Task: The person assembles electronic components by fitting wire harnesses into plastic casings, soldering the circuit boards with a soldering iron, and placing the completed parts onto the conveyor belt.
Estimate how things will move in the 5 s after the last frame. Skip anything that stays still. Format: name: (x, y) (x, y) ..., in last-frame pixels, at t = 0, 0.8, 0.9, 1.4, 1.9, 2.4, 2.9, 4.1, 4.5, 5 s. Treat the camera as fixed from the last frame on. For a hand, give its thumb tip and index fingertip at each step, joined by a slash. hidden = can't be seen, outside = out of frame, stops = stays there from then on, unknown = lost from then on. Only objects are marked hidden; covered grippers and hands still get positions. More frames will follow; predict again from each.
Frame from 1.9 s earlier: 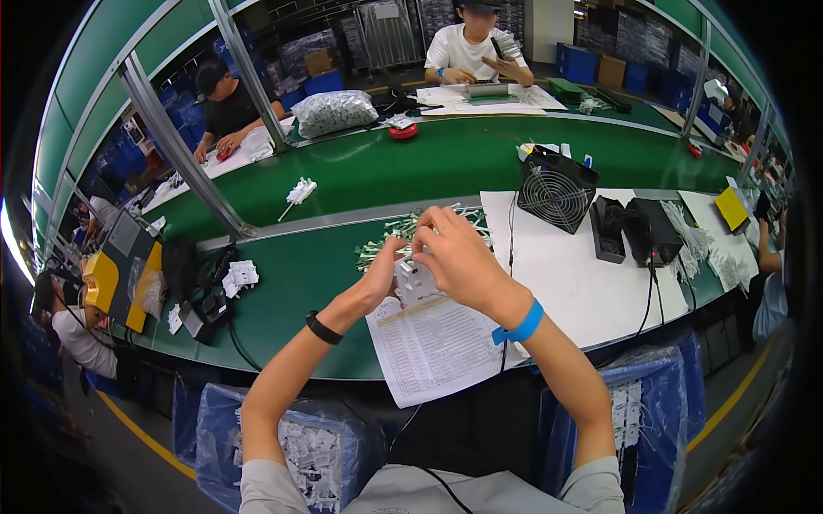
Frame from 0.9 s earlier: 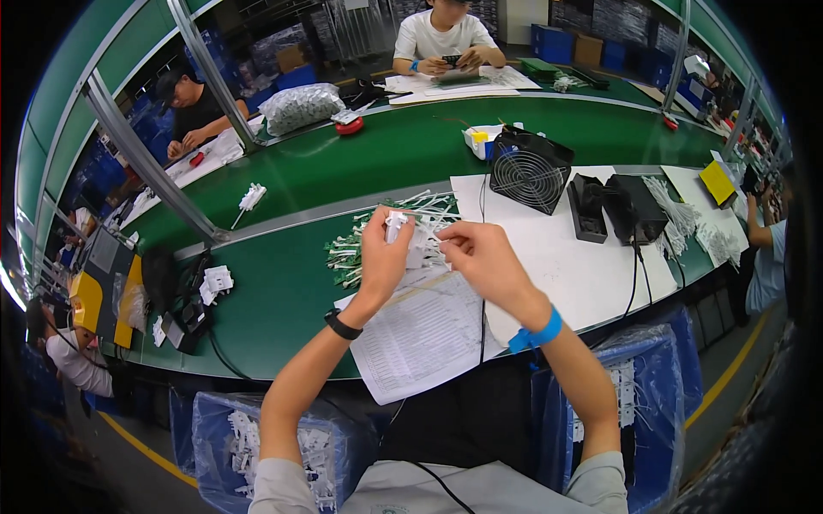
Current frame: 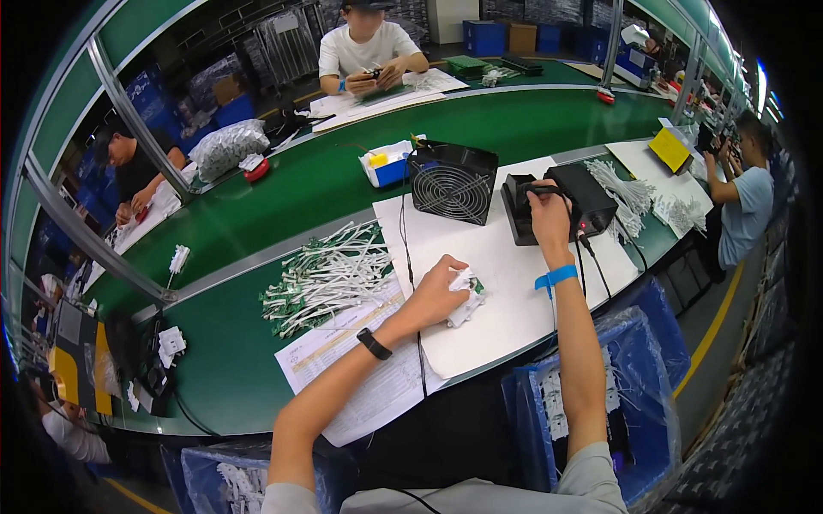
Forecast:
white plastic casing: (464, 297) (465, 285) (466, 285) (464, 280) (472, 283) (467, 286) (459, 282) stops
black soldering iron: (543, 190) (554, 192) (556, 192) (565, 193) (569, 236) (557, 226) (532, 254) stops
left hand: (464, 291)/(463, 262) (463, 282)/(469, 261) (461, 281)/(468, 260) (461, 276)/(468, 255) (461, 299)/(470, 270) (468, 311)/(476, 284) (451, 308)/(465, 285) (452, 307)/(466, 285) (452, 307)/(466, 286) (447, 304)/(463, 275)
right hand: (530, 192)/(535, 186) (541, 184)/(541, 189) (544, 184)/(545, 187) (555, 181)/(555, 186) (548, 227)/(558, 223) (549, 228)/(559, 223) (526, 247)/(532, 255) stops

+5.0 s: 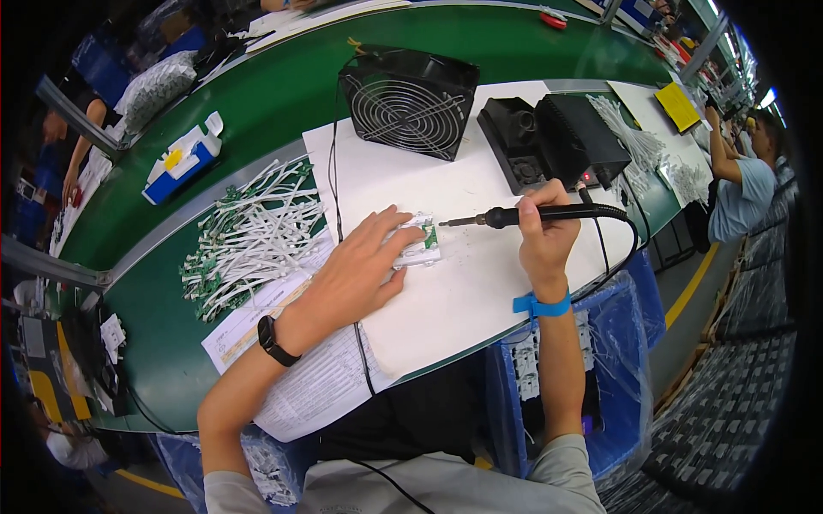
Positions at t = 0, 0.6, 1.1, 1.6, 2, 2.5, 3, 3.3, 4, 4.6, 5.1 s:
white wire harness with green circuit board: (428, 235) (426, 235) (426, 236) (427, 237) (427, 237) (424, 222) (423, 216) (417, 214) stops
black soldering iron: (522, 215) (539, 221) (536, 223) (534, 223) (537, 222) (562, 210) (516, 232) (483, 245) (455, 246) (448, 249) (445, 252)
left hand: (400, 269)/(421, 232) (394, 271)/(423, 234) (394, 271)/(423, 234) (393, 271)/(421, 234) (393, 271)/(422, 233) (412, 267)/(411, 237) (413, 274)/(414, 238) (424, 273)/(413, 238) (411, 275)/(404, 238) stops
right hand: (517, 198)/(524, 209) (503, 212)/(512, 221) (502, 214)/(511, 222) (503, 212)/(512, 221) (506, 210)/(515, 220) (550, 188)/(537, 190) (513, 194)/(514, 201) (492, 206)/(499, 214) (476, 210)/(485, 217) (475, 212)/(483, 219) (471, 217)/(480, 223)

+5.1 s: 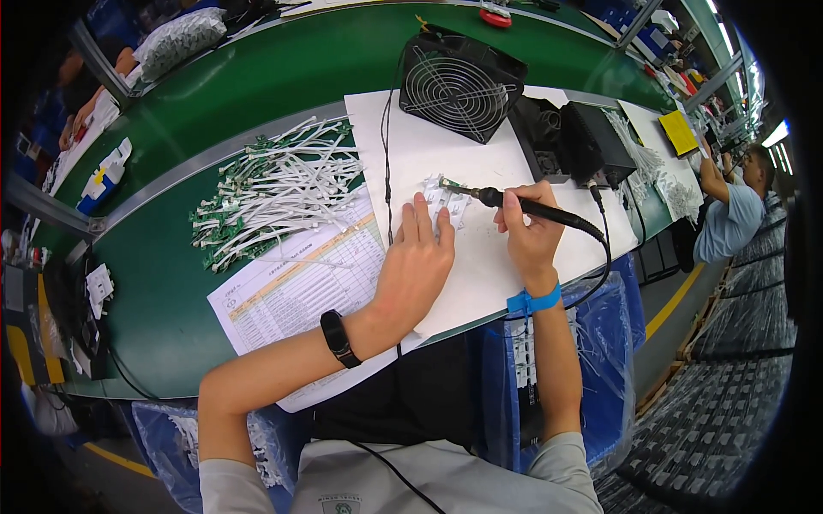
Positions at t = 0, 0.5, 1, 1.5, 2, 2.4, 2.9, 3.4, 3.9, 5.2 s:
white plastic casing: (444, 203) (442, 202) (442, 202) (440, 202) (441, 199) (443, 192) (441, 196) (471, 235) (160, 128) (74, 193)
white wire harness with green circuit board: (449, 185) (449, 187) (449, 187) (448, 186) (449, 181) (449, 173) (449, 180) (482, 229) (143, 131) (49, 233)
black soldering iron: (513, 202) (534, 208) (533, 209) (533, 209) (563, 206) (604, 134) (574, 129) (567, 132) (575, 142) (575, 142)
white plastic casing: (99, 283) (99, 283) (99, 283) (99, 283) (99, 283) (99, 283) (99, 283) (99, 283) (99, 283) (123, 242)
left hand: (432, 245)/(438, 209) (427, 247)/(437, 210) (429, 247)/(438, 209) (431, 246)/(438, 209) (429, 246)/(439, 209) (434, 248)/(440, 214) (433, 243)/(441, 209) (474, 238)/(467, 220) (195, 130)/(166, 123) (129, 234)/(143, 217)
right hand: (504, 193)/(511, 200) (535, 194)/(535, 203) (533, 195)/(533, 206) (532, 193)/(537, 205) (563, 192)/(564, 203) (596, 124)/(597, 134) (556, 124)/(564, 127) (563, 135)/(577, 141) (491, 215)/(493, 221) (224, 116)/(228, 114)

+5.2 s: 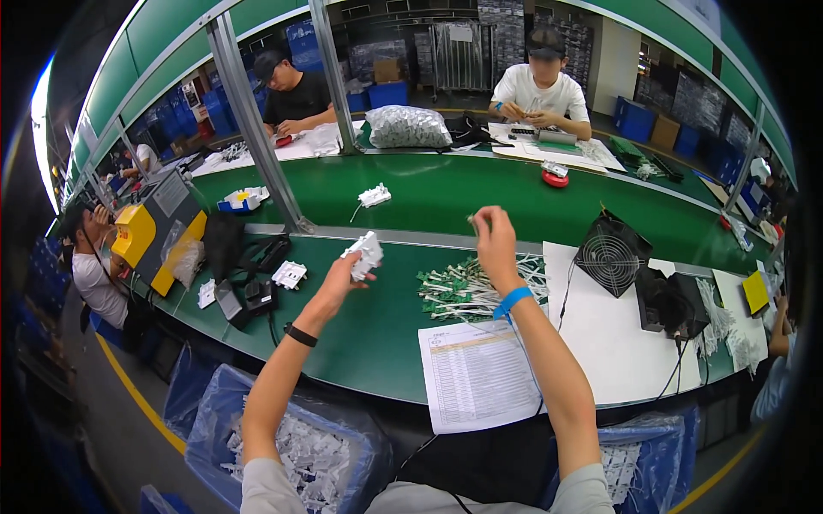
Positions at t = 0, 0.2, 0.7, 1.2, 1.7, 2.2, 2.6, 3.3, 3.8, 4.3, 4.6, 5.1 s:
black soldering iron: (671, 303) (671, 303) (671, 303) (671, 303) (671, 303) (671, 303) (671, 303) (671, 303) (671, 303) (676, 296) (692, 324) (668, 336)
white plastic casing: (364, 256) (406, 258) (453, 249) (474, 293) (491, 322) (522, 334) (544, 341) (606, 326) (598, 331) (598, 344) (596, 342) (601, 335)
white wire harness with green circuit board: (472, 222) (498, 207) (502, 255) (498, 323) (499, 343) (524, 349) (556, 345) (600, 320) (599, 326) (599, 340) stops
left hand: (357, 253)/(368, 249) (391, 253)/(414, 246) (443, 259)/(455, 232) (489, 311)/(458, 238) (499, 333)/(479, 288) (510, 347)/(501, 283) (543, 340)/(545, 322) (596, 324)/(598, 304) (591, 339)/(589, 313) (588, 345)/(595, 325) (583, 341)/(595, 321) (584, 358)/(599, 342)
right hand: (478, 221)/(480, 221) (511, 198)/(511, 198) (497, 260)/(496, 265) (506, 315)/(497, 322) (502, 329)/(490, 334) (528, 336)/(518, 333) (561, 334)/(555, 325) (574, 345)/(575, 331) (582, 355)/(580, 350) (665, 288)/(670, 285) (701, 322)/(696, 319) (666, 332)/(669, 328)

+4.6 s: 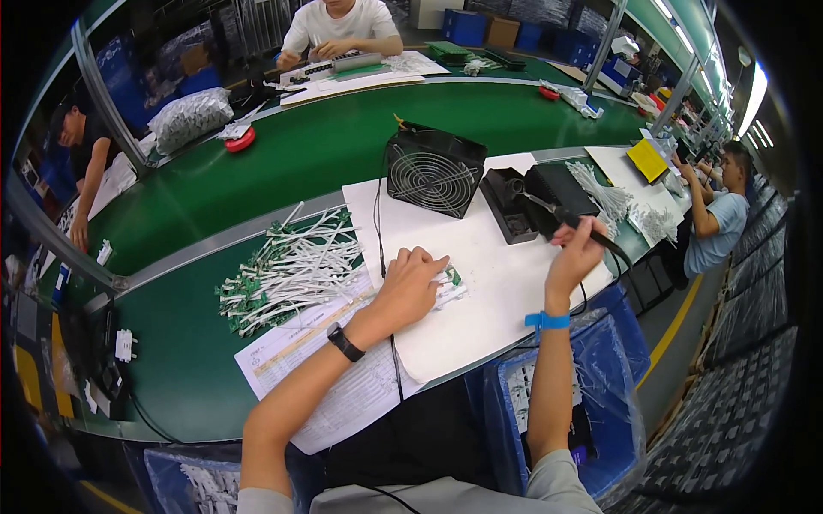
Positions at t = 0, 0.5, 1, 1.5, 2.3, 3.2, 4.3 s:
black soldering iron: (576, 222) (546, 248) (516, 273) (511, 273) (513, 270) (515, 279) (513, 279)
left hand: (434, 285)/(442, 256) (441, 308)/(452, 283) (424, 307)/(442, 287) (425, 307)/(443, 286) (425, 306)/(445, 286) (416, 306)/(440, 278) (415, 306)/(439, 279)
right hand: (588, 218)/(580, 216) (541, 244)/(545, 237) (506, 266)/(511, 267) (501, 266)/(507, 267) (505, 264)/(508, 264) (502, 273)/(508, 275) (500, 273)/(505, 275)

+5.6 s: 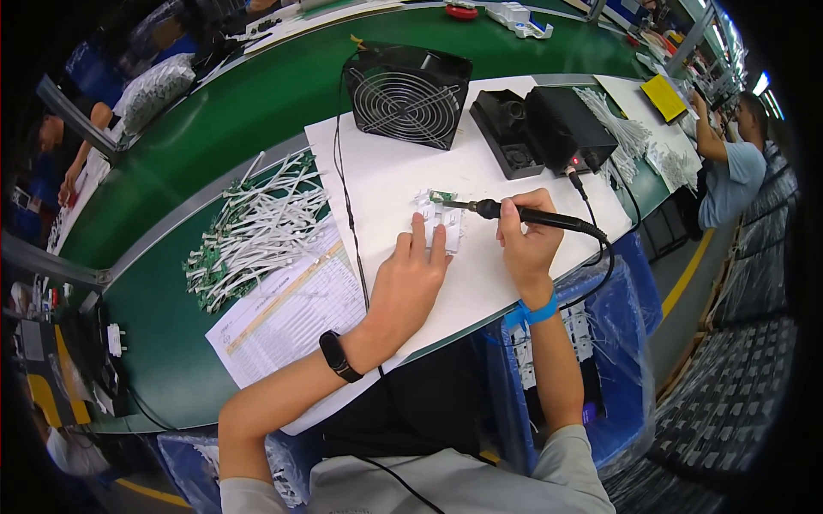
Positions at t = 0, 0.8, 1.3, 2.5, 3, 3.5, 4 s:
black soldering iron: (511, 212) (509, 209) (508, 207) (530, 211) (529, 209) (553, 214) (562, 113)
right hand: (499, 203)/(505, 205) (496, 203)/(501, 204) (499, 198)/(505, 202) (523, 197)/(525, 203) (522, 195)/(525, 203) (551, 195)/(550, 202) (550, 101)/(555, 112)

